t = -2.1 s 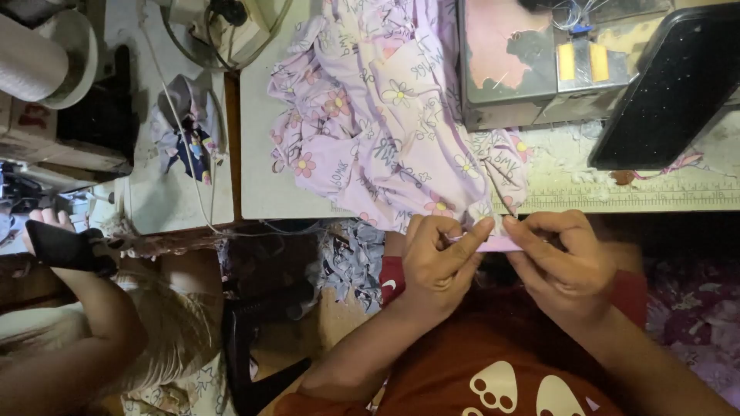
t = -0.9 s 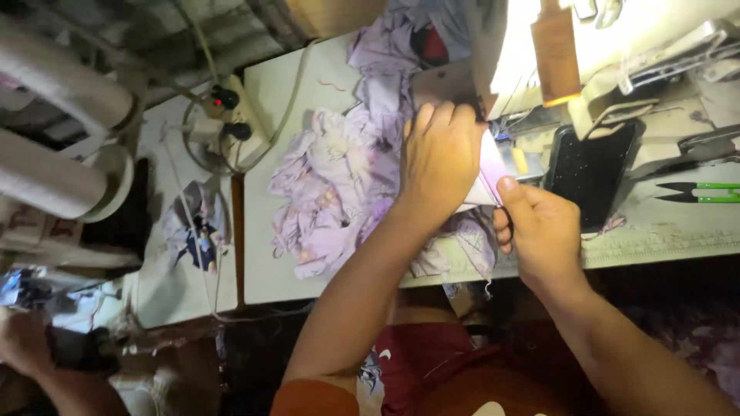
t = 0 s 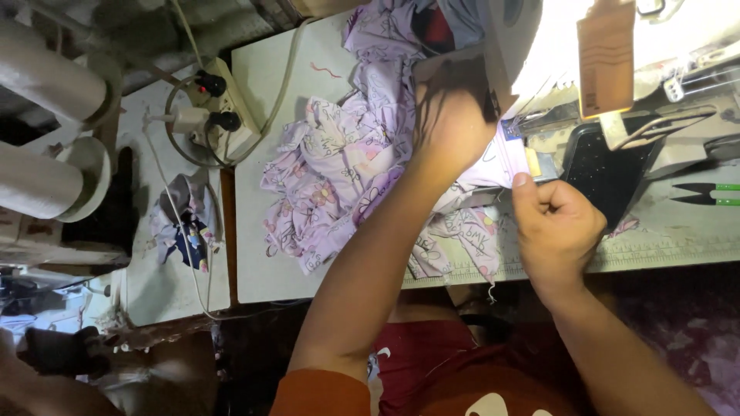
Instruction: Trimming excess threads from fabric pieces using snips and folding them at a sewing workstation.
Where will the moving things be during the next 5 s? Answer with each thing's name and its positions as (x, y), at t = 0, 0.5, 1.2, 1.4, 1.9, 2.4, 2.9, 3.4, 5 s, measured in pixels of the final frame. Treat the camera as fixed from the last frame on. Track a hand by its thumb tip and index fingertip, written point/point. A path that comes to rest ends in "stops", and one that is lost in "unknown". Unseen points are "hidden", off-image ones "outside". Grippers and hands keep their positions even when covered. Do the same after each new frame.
lilac floral garment: (445, 191) (447, 186) (427, 169) (426, 173) (401, 183) (401, 180) (428, 193) (403, 178) (402, 190)
left hand: (501, 108)/(477, 115) (471, 93)/(480, 73) (479, 82)/(489, 83) (491, 122)/(490, 113) (512, 153)/(475, 165) (530, 178)/(517, 184) (488, 140)/(475, 134) (490, 180)/(501, 179) (477, 152)/(495, 138)
right hand: (525, 174)/(523, 203) (516, 185)/(515, 168) (526, 186)/(527, 144) (552, 191)/(548, 155) (502, 171)/(500, 188) (510, 205)/(505, 211) (507, 194)/(502, 188) (515, 190)/(511, 184) (515, 181)/(513, 161)

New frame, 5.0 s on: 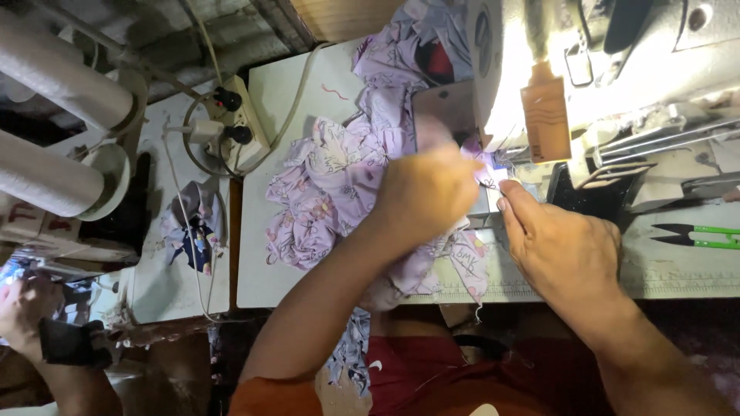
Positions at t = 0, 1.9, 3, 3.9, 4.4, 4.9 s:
lilac floral garment: (399, 208) (363, 203) (366, 209) (365, 221) stops
green-handled thread snips: (697, 236) (610, 243) (499, 259) (514, 274) (524, 267) hidden
left hand: (468, 177)/(486, 165) (448, 222)/(425, 227) (460, 264)/(461, 253) (454, 262)/(452, 242) (440, 231)/(452, 233) (442, 248)/(440, 226)
right hand: (505, 207)/(505, 188) (580, 234)/(601, 203) (448, 262)/(460, 248) (459, 276)/(482, 255) (486, 257)/(500, 229) (564, 250)/(573, 252)

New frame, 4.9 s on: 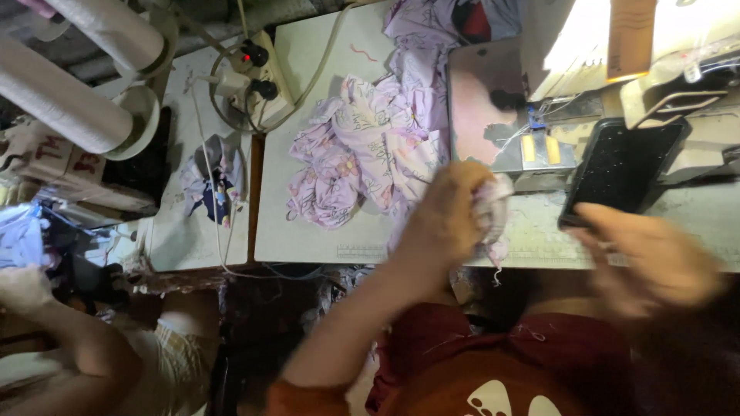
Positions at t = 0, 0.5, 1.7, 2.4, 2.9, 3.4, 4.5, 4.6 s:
lilac floral garment: (410, 173) (368, 237) (421, 205) (427, 198) (427, 191) (413, 213) stops
left hand: (482, 204)/(484, 178) (292, 231)/(295, 199) (472, 305)/(472, 307) (503, 292)/(507, 248) (516, 294)/(524, 245) (334, 225)/(332, 205) (451, 271)/(443, 264) (454, 280)/(452, 267)
right hand: (597, 223)/(607, 224) (541, 267)/(537, 216) (709, 253)/(699, 219) (530, 291)/(544, 277) unknown

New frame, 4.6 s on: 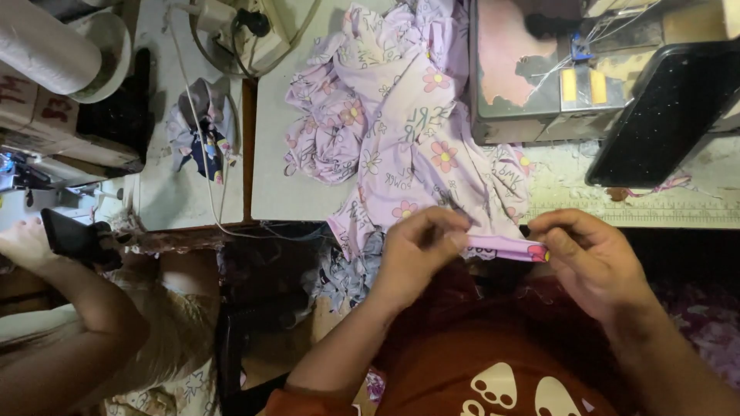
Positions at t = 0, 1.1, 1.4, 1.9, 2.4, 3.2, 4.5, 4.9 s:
lilac floral garment: (422, 162) (422, 159) (438, 165) (477, 124) (484, 136) (480, 125) (478, 120) (470, 75)
left hand: (468, 240)/(466, 226) (460, 238)/(470, 234) (470, 256)/(481, 245) (558, 33)/(538, 40) (554, 17)/(543, 24) (527, 1)/outside (467, 139)/(444, 105) (584, 112)/(601, 90)
right hand: (550, 239)/(534, 228) (536, 238)/(542, 225) (562, 254)/(566, 236) (581, 102)/(554, 160) (588, 106)/(558, 137) (581, 102)/(582, 72) (566, 124)/(554, 140) (572, 124)/(563, 133)

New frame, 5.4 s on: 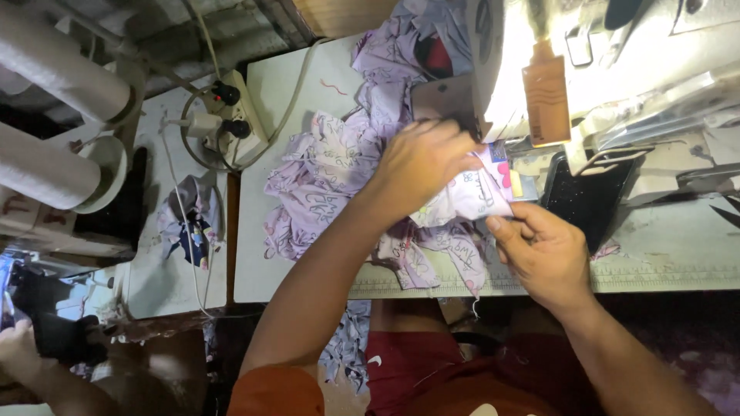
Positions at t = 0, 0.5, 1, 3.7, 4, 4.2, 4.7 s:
lilac floral garment: (428, 202) (402, 179) (379, 192) (337, 195) (331, 206) (338, 196) (337, 199)
green-handled thread snips: (728, 213) (728, 213) (728, 213) hidden (668, 260) (486, 223) (450, 234)
left hand: (483, 165)/(472, 155) (479, 201)/(489, 201) (474, 187)/(483, 176) (402, 195)/(398, 170) (439, 205)/(421, 196) (423, 200)/(413, 213) (427, 216)/(429, 218)
right hand: (493, 219)/(490, 216) (496, 209)/(496, 202) (499, 201)/(494, 194) unknown

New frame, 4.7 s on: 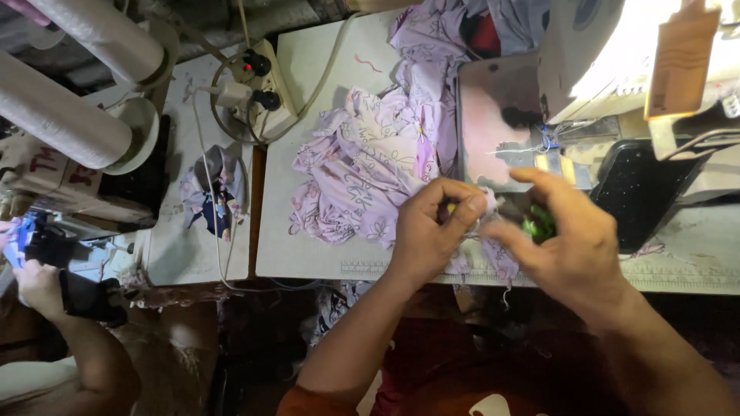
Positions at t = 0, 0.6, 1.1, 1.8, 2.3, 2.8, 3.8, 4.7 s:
lilac floral garment: (382, 179) (383, 193) (399, 201) (413, 260) outside (472, 299) (442, 256) (442, 257)
green-handled thread snips: (532, 220) (537, 250) (528, 224) (664, 232) outside outside hidden hidden
left hand: (479, 203)/(478, 205) (514, 246)/(513, 233) (504, 228)/(501, 227) (492, 403)/(472, 399) outside (422, 206)/(420, 190) (488, 300)/(495, 275) (462, 300)/(490, 299)
right hand: (491, 229)/(511, 183) (493, 249)/(516, 238) (523, 221)/(540, 225) (505, 287)/(503, 269) outside (567, 322)/(562, 300) (554, 305)/(535, 272) (536, 314)/(537, 290)

